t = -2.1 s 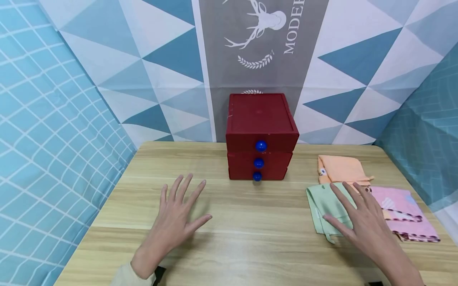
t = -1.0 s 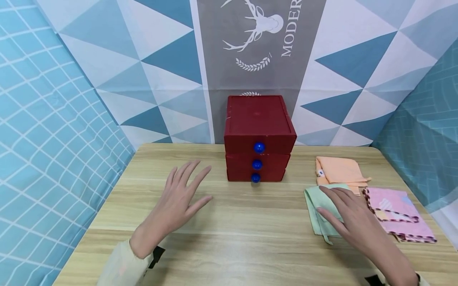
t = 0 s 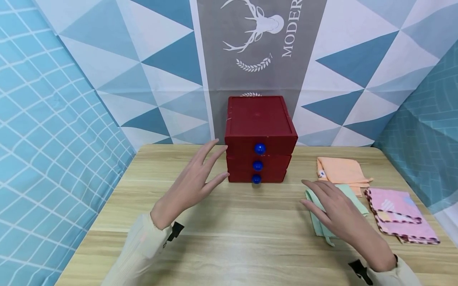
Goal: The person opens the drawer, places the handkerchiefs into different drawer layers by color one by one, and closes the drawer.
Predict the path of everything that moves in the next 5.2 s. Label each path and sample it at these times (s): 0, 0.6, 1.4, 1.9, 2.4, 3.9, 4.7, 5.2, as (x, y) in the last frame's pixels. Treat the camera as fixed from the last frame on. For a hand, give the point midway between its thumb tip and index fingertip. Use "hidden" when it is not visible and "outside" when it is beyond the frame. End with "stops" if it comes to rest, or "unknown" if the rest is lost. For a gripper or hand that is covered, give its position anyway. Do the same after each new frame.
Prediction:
red drawer with blue knob: (260, 145) (260, 145) (260, 145) (260, 145) (260, 146) (260, 152) (261, 156) (262, 158)
left hand: (222, 162) (230, 148) (234, 142) (233, 142) (233, 143) (232, 139) stops
right hand: (300, 193) (289, 186) (268, 169) (254, 155) (252, 152) (253, 159) (254, 164) (254, 168)

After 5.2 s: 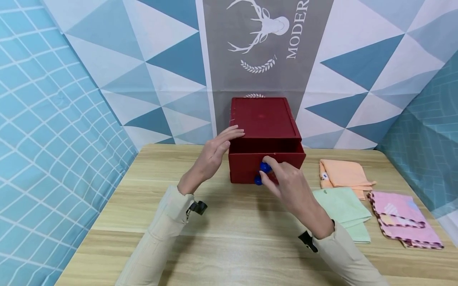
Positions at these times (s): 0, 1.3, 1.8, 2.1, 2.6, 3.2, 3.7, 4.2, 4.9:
red drawer with blue knob: (266, 159) (268, 166) (268, 169) (269, 172) stops
right hand: (258, 169) (261, 188) (262, 195) (262, 201) (264, 206) (336, 188) (356, 163) (351, 165) (344, 187)

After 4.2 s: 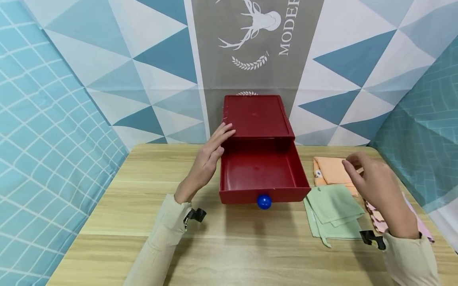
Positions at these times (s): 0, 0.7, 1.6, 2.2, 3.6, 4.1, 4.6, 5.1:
light green handkerchief: (333, 211) (333, 211) (332, 219) (333, 214) (337, 210) (343, 207) (350, 203) (370, 194)
right hand: (344, 163) (337, 185) (340, 195) (339, 190) (339, 182) (342, 177) (349, 171) (360, 165)

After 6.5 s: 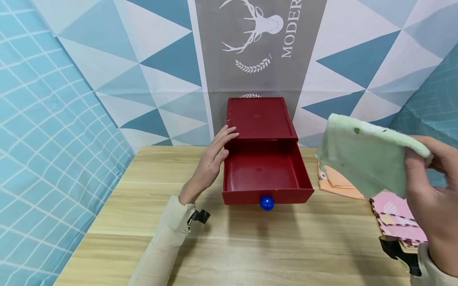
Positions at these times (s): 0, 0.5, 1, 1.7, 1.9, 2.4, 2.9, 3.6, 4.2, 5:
light green handkerchief: (368, 154) hidden hidden (285, 142) (280, 143) (267, 158) (257, 165) stops

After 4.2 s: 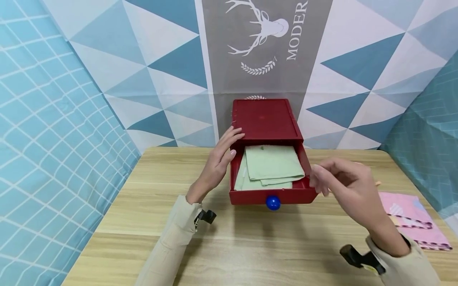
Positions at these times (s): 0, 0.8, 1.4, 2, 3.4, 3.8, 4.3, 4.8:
red drawer with blue knob: (273, 193) (273, 193) (272, 193) (272, 189) (270, 171) (269, 166) (268, 160) (267, 154)
right hand: (309, 177) (264, 219) (273, 216) (273, 211) (268, 191) (266, 183) (265, 173) (264, 166)

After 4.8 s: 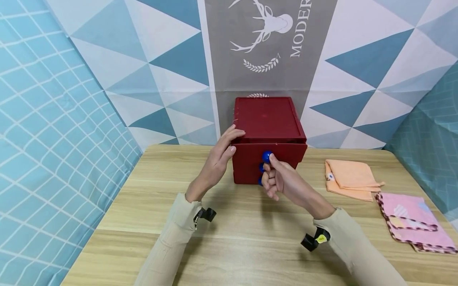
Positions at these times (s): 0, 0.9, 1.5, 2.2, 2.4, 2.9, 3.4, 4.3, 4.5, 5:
red drawer with blue knob: (258, 170) (258, 170) (258, 170) (266, 165) (266, 166) (265, 170) (264, 173) (265, 176) (267, 177) (268, 181)
right hand: (266, 166) (266, 160) (262, 175) (260, 171) (260, 172) (261, 179) (263, 184) (265, 195) (265, 198) (266, 206)

